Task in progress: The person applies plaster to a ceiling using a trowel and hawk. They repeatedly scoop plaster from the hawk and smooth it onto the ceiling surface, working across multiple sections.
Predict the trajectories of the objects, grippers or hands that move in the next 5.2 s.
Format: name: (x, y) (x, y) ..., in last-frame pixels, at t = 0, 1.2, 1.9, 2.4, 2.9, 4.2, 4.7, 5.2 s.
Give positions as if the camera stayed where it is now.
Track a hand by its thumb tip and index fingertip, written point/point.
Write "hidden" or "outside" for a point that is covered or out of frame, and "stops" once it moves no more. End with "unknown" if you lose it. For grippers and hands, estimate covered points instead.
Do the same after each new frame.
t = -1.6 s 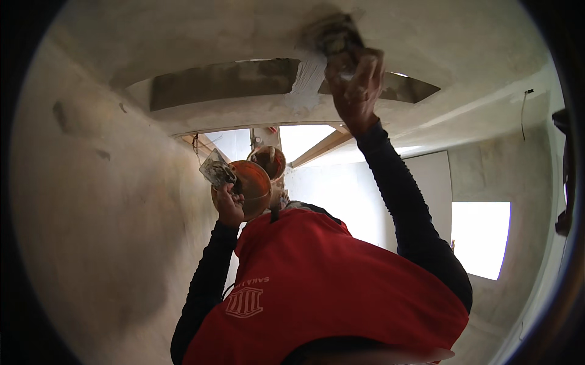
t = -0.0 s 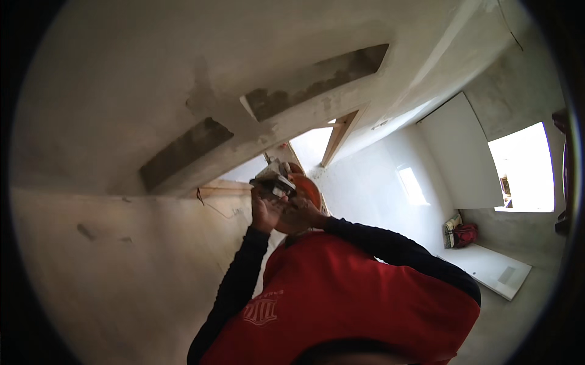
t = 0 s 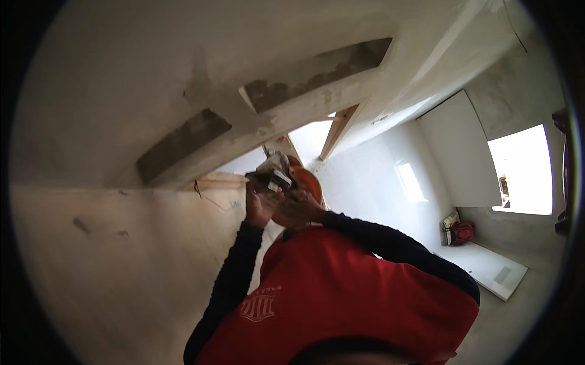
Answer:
orange plaster bucket: (302, 190) (324, 197) (323, 195) (324, 194) (325, 192) (330, 190) stops
square metal trowel: (273, 166) (333, 165) (331, 167) (334, 166) (336, 166) (341, 166) stops
rectangular plastering float: (271, 182) (290, 203) (229, 117) (233, 103) (231, 103) (239, 100) (231, 102) (236, 100)
left hand: (253, 181)/(269, 179) (285, 194)/(282, 188) (214, 125)/(219, 107) (216, 102)/(220, 91) (206, 102)/(210, 94) (225, 101)/(223, 90) (205, 90)/(204, 83) (218, 94)/(216, 84)
right hand: (288, 204)/(288, 202) (336, 189)/(335, 195) (342, 183)/(339, 191) (340, 181)/(340, 189) (341, 180)/(343, 187) stops

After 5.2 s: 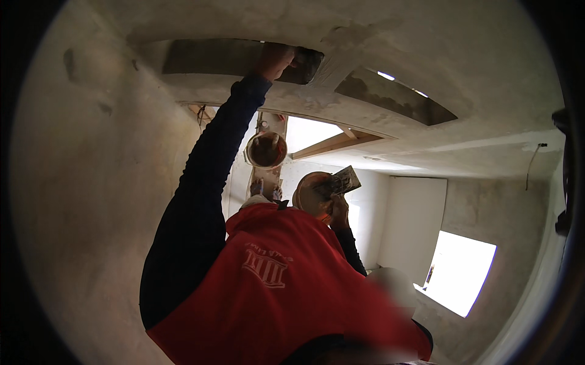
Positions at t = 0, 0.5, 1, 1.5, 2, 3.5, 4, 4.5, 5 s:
orange plaster bucket: (317, 196) (318, 196) (319, 200) (320, 191) (287, 181) (266, 176) stops
square metal trowel: (341, 182) (341, 183) (342, 181) (311, 152) (278, 149) (245, 152) (244, 150) (241, 151) (236, 151)
rectangular plastering float: (306, 65) (292, 61) (253, 128) (320, 173) (310, 179) (346, 80) (339, 93) (334, 106) (329, 106)
left hand: (296, 46)/(300, 35) (279, 37)/(282, 31) (238, 111)/(251, 112) (310, 164)/(322, 168) (286, 164)/(291, 162) (257, 165)/(258, 171) (253, 166)/(252, 171) (248, 168)/(247, 175) (245, 168)/(244, 176)
right hand: (335, 194)/(332, 200) (333, 194)/(332, 197) (320, 200)/(320, 199) (300, 197)/(300, 183) (301, 215)/(300, 201) (329, 95)/(354, 101) (317, 105)/(341, 106) (315, 113)/(335, 116) (316, 120)/(335, 120)

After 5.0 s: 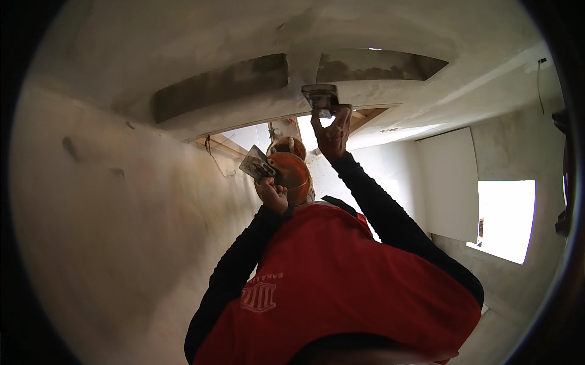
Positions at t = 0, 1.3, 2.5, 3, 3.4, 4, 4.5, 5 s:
orange plaster bucket: (287, 179) (283, 179) (288, 183) (299, 181) (301, 179) (299, 182) (317, 188) (337, 209)
square metal trowel: (257, 164) (251, 170) (262, 164) (276, 156) (274, 158) (273, 158) (302, 159) (339, 185)
rectangular plastering float: (321, 97) (308, 92) (319, 141) (320, 130) (273, 52) (320, 117) (330, 198) (325, 209)
left hand: (269, 177)/(270, 184) (264, 179)/(265, 186) (266, 176)/(262, 184) (280, 173)/(277, 182) (284, 173)/(284, 176) (282, 172)/(280, 176) (302, 173)/(300, 177) (328, 199)/(324, 204)
right hand: (315, 113)/(330, 107) (314, 103)/(319, 96) (315, 152)/(326, 148) (320, 145)/(334, 130) (281, 77)/(289, 38) (317, 148)/(328, 113) (306, 195)/(308, 183) (314, 217)/(314, 218)

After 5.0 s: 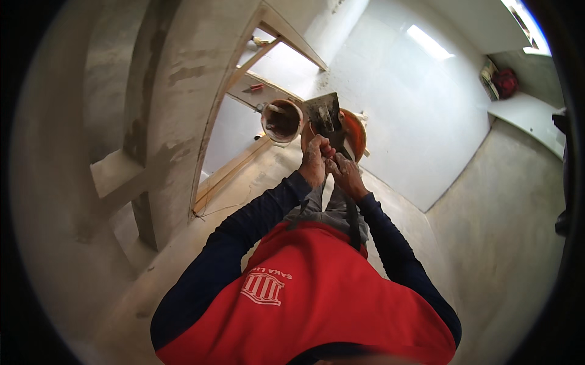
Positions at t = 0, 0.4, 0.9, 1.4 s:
orange plaster bucket: (344, 136) (347, 140) (271, 102) (233, 95)
square metal trowel: (323, 113) (341, 113) (260, 83) (227, 80)
left hand: (324, 137)/(326, 143) (332, 135)/(328, 138) (253, 100)/(250, 103) (212, 88)/(212, 93)
right hand: (331, 162)/(334, 160) (348, 168)/(348, 162) (386, 204)/(384, 205) (385, 157)/(385, 159)

